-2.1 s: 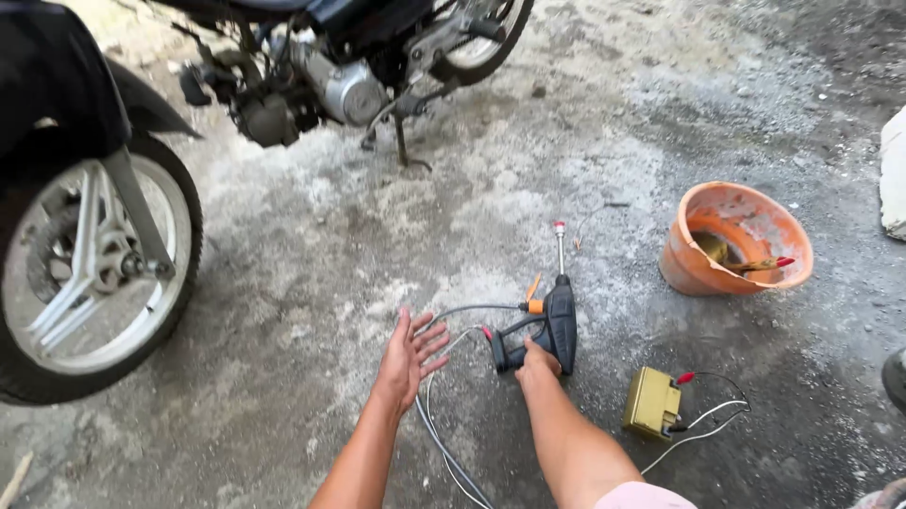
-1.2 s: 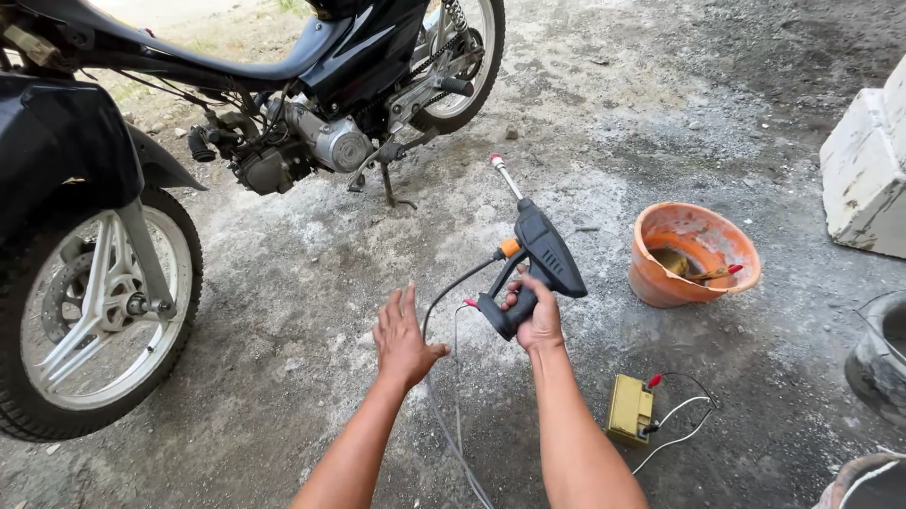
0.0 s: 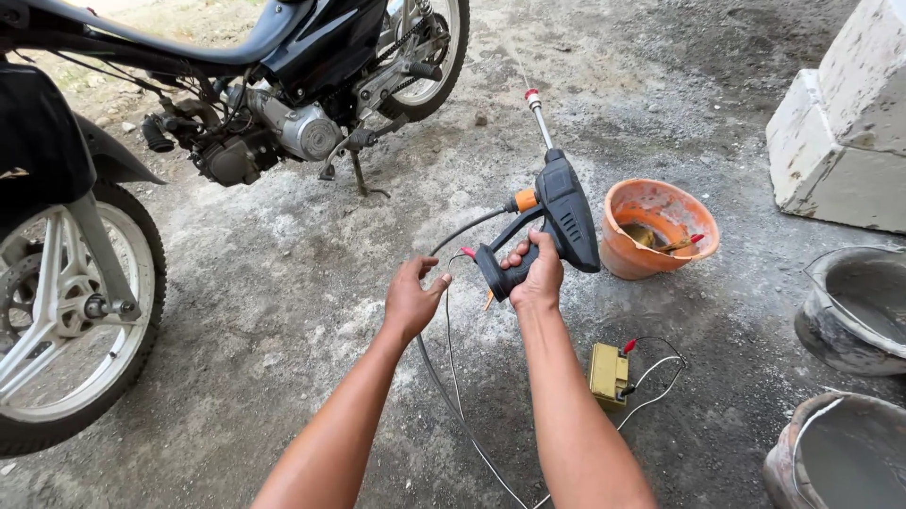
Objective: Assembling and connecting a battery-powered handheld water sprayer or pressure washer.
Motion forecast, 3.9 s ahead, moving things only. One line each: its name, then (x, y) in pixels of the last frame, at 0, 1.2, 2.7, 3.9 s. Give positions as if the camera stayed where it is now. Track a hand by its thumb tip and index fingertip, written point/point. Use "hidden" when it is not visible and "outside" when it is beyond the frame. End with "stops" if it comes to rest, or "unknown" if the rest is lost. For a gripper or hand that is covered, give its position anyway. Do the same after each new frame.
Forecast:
black pressure washer gun: (562, 215) (555, 220) (582, 184) (569, 195)
gray water hose: (429, 365) (437, 377) (451, 363) (394, 354)
left hand: (450, 278)/(434, 263) (500, 243)/(485, 223) (478, 279)/(434, 230) (414, 227)/(414, 226)
right hand: (534, 231)/(532, 242) (526, 232)/(523, 241) (553, 204)/(551, 215) (539, 210)/(538, 218)

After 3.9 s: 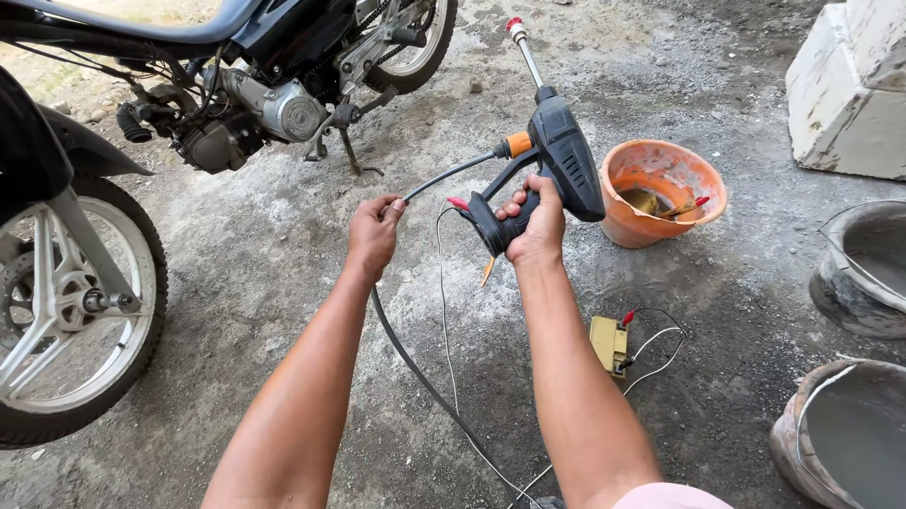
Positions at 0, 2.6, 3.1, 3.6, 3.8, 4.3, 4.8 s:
black pressure washer gun: (562, 158) (517, 168) (594, 91) (557, 83) (556, 94) (548, 93) (565, 86)
gray water hose: (389, 332) (440, 327) (341, 287) (387, 288) (393, 280) (362, 238) (373, 213)
thin white power cable with clips: (452, 375) (484, 412) (376, 357) (432, 334) (443, 329) (487, 350) (495, 355)
left hand: (403, 201)/(404, 201) (466, 327)/(471, 350) (354, 208)/(348, 218) (381, 224)/(376, 235) (390, 177)/(359, 163) (502, 112)/(498, 116) (526, 98)/(517, 94)
right hand: (531, 176)/(530, 185) (541, 117)/(536, 136) (574, 61)/(574, 83) (543, 92)/(537, 98) (538, 105)/(538, 112) (538, 99)/(541, 108) (551, 91)/(554, 99)

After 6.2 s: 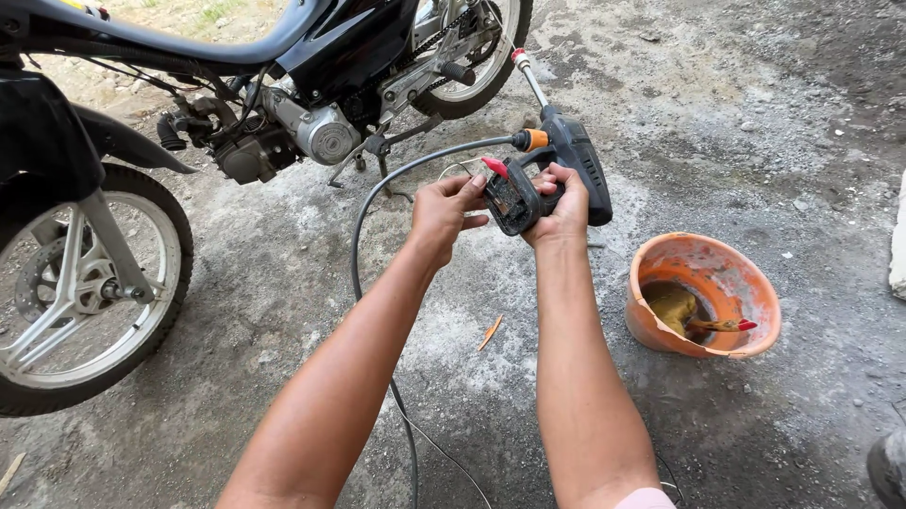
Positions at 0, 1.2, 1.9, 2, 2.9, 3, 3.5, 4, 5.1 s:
black pressure washer gun: (571, 163) (584, 155) (583, 154) (583, 156) (601, 135) (608, 139) (609, 151) (596, 144) (583, 139)
gray water hose: (355, 276) (372, 273) (371, 286) (371, 287) (406, 348) (416, 369) (386, 383) (363, 363) (372, 315)
thin white power cable with clips: (428, 441) (436, 436) (438, 440) (438, 441) (437, 427) (442, 433) (416, 449) (396, 436) (440, 444)
left hand: (482, 179)/(487, 181) (486, 178)/(494, 183) (486, 180)/(493, 175) (490, 183)/(493, 175) (440, 333)/(389, 291) (436, 354)/(414, 330) (386, 337)/(393, 326) (366, 325)/(369, 303) (356, 219)/(361, 215)
right hand: (552, 164)/(557, 176) (563, 156)/(563, 169) (562, 158)/(562, 171) (561, 158)/(557, 163) (576, 142)/(577, 157) (581, 140)/(582, 155) (586, 148)/(591, 164) (570, 151)/(572, 164) (554, 155)/(558, 168)

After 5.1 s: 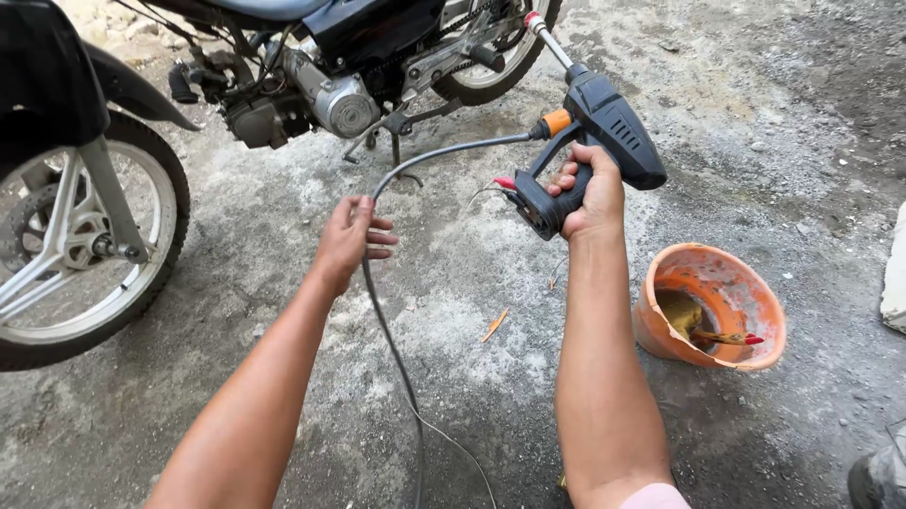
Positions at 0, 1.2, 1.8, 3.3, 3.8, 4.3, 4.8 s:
black pressure washer gun: (609, 130) (599, 107) (606, 119) (598, 163) (591, 164) (584, 162) (575, 162)
gray water hose: (374, 297) (387, 317) (370, 283) (381, 276) (378, 288) (377, 298) (373, 298)
thin white power cable with clips: (439, 433) (416, 303) (428, 293) (427, 315) (421, 319) (417, 329) (413, 325)
left hand: (365, 196)/(369, 192) (499, 128)/(486, 149) (491, 137)/(507, 169) (446, 168)/(444, 190) (429, 182)/(436, 198) (424, 189)/(431, 202) (417, 191)/(416, 194)
right hand: (577, 145)/(580, 158) (560, 152)/(571, 170) (576, 159)/(569, 167) (564, 166)/(565, 186) (559, 166)/(560, 185) (551, 165)/(550, 183) (542, 166)/(543, 183)

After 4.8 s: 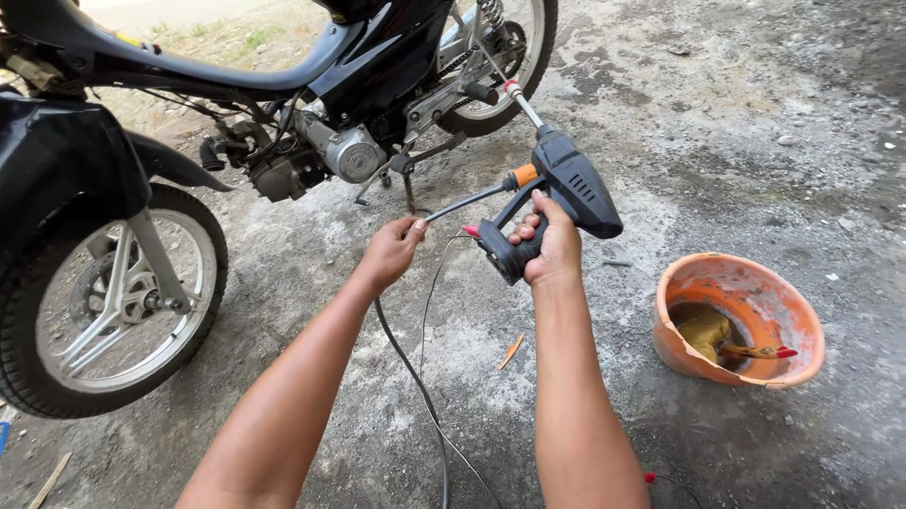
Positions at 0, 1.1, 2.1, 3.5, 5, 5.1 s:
black pressure washer gun: (571, 184) (550, 205) (582, 206) (593, 180) (614, 192) (609, 183)
gray water hose: (386, 328) (381, 343) (421, 348) (423, 333) (448, 331) (443, 331)
thin white power cable with clips: (422, 353) (413, 369) (432, 370) (436, 348) (459, 346) (456, 339)
left hand: (422, 223)/(424, 225) (427, 237)/(419, 235) (485, 215)/(480, 211) (514, 189)/(505, 175) (531, 201)/(520, 186) (529, 201)/(517, 188)
right hand: (539, 191)/(541, 207) (520, 206)/(521, 220) (549, 205)/(548, 224) (561, 185)/(560, 197) (585, 188)/(584, 204) (583, 185)/(581, 198)

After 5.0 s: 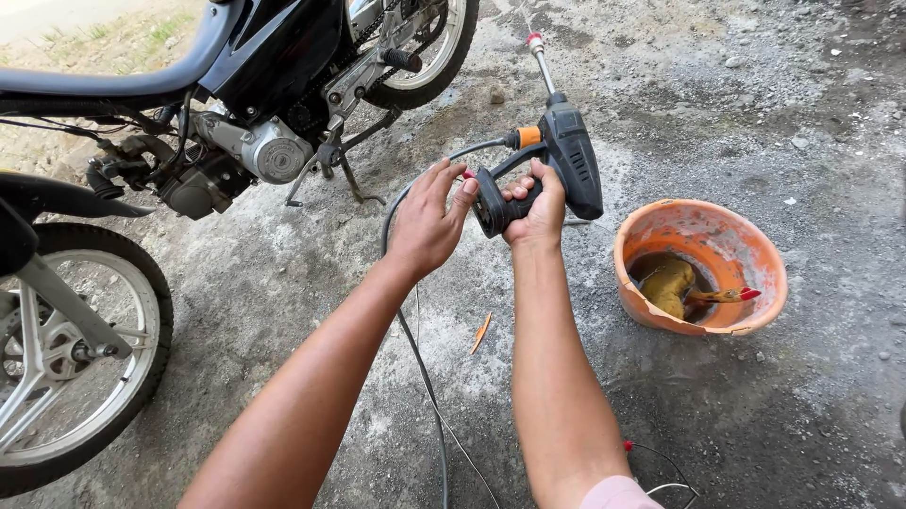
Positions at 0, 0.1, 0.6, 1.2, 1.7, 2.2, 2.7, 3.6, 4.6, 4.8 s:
black pressure washer gun: (568, 158) (561, 150) (556, 144) (551, 134) (551, 135) (554, 151) (529, 146) (138, 363) (31, 391) (38, 391)
gray water hose: (406, 332) (401, 333) (401, 333) (399, 334) (399, 335) (409, 374) (408, 389) (337, 484) outside outside
thin white power cable with clips: (420, 346) (415, 340) (412, 336) (410, 333) (409, 335) (432, 429) (426, 430) (329, 483) outside outside
left hand: (472, 184)/(461, 166) (470, 184)/(458, 168) (463, 186)/(451, 167) (463, 189)/(453, 176) (460, 186)/(451, 175) (456, 178)/(444, 167) (419, 179)/(414, 170) (70, 396)/(110, 372) outside/(34, 371) outside/(31, 369)
right hand: (537, 158)/(537, 175) (533, 155)/(532, 170) (526, 150)/(527, 164) (523, 148)/(525, 159) (520, 148)/(524, 165) (521, 159)/(526, 176) (495, 162)/(499, 177) (163, 400)/(192, 381) (97, 405)/(91, 384) (96, 411)/(97, 380)

